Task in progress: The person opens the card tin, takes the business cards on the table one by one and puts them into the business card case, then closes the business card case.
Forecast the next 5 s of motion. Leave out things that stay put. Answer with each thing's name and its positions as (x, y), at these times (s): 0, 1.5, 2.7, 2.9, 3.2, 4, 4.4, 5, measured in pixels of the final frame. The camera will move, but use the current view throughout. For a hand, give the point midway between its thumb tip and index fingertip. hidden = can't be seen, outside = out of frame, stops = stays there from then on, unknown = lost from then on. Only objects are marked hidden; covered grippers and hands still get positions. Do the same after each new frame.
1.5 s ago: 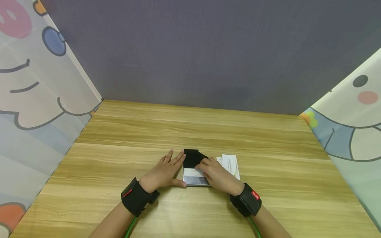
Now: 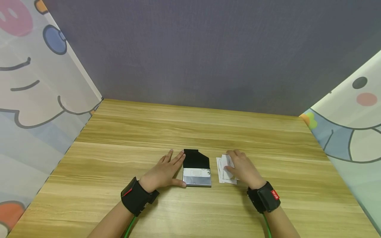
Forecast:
white business card with yellow curve: (227, 165) (223, 162) (221, 156) (220, 155) (216, 154) (200, 159) (197, 164) (196, 167)
right hand: (228, 162) (225, 161) (227, 155) (227, 154) (222, 154) (205, 157) (202, 160) (200, 163)

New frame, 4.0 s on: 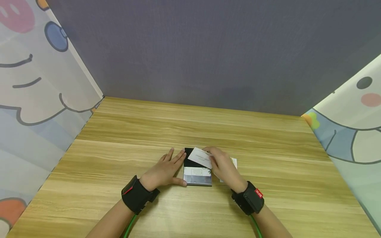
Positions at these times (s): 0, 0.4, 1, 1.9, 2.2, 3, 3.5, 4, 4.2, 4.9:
white business card with yellow curve: (201, 158) (198, 163) (197, 167) (196, 168) (195, 169) (194, 171) (197, 171) stops
right hand: (206, 156) (203, 159) (201, 162) (200, 167) (200, 170) (199, 173) (210, 167) (226, 162) (229, 162) (229, 166)

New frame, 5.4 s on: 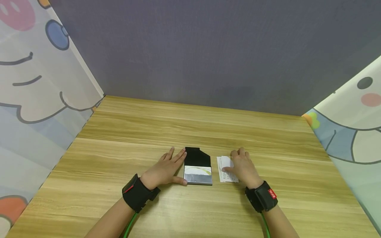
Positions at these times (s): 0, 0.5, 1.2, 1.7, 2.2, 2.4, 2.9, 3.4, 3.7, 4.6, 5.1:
white business card with yellow swoosh: (229, 164) (229, 164) (226, 160) (223, 157) (218, 155) (215, 155) (205, 156) (199, 161) (198, 164) (197, 167) (196, 169)
right hand: (229, 166) (226, 166) (228, 156) (229, 152) (223, 152) (220, 152) (211, 154) (204, 158) (202, 161) (200, 166) (201, 170)

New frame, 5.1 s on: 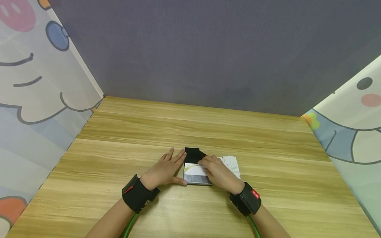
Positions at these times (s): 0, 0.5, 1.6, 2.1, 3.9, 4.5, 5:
white business card with dark leaf motif: (227, 173) (227, 173) (227, 173) (225, 165) (224, 162) (215, 157) (202, 156)
right hand: (201, 170) (200, 174) (226, 162) (229, 163) (229, 155) (222, 154) (210, 156)

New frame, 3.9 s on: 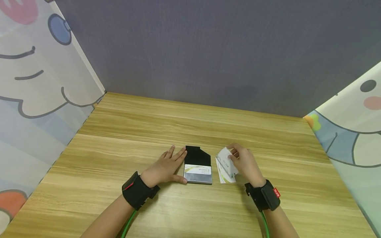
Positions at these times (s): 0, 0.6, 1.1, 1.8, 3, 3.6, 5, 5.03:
white business card with dark leaf motif: (227, 161) (218, 155) (205, 155) (200, 159) (197, 165) (196, 166) (198, 169) (198, 169)
right hand: (230, 155) (224, 153) (212, 155) (205, 158) (201, 161) (200, 164) (219, 162) (220, 162)

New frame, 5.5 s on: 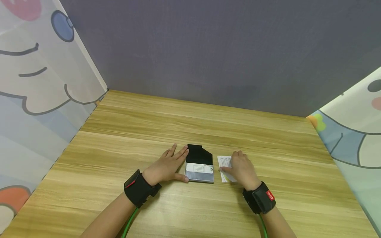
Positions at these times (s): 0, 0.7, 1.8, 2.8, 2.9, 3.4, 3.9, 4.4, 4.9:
white business card with black text: (227, 165) (227, 165) (226, 152) (202, 156) (201, 156) (199, 163) (198, 165) stops
right hand: (228, 168) (229, 174) (232, 153) (208, 155) (207, 156) (203, 160) (204, 165) (203, 169) (207, 163)

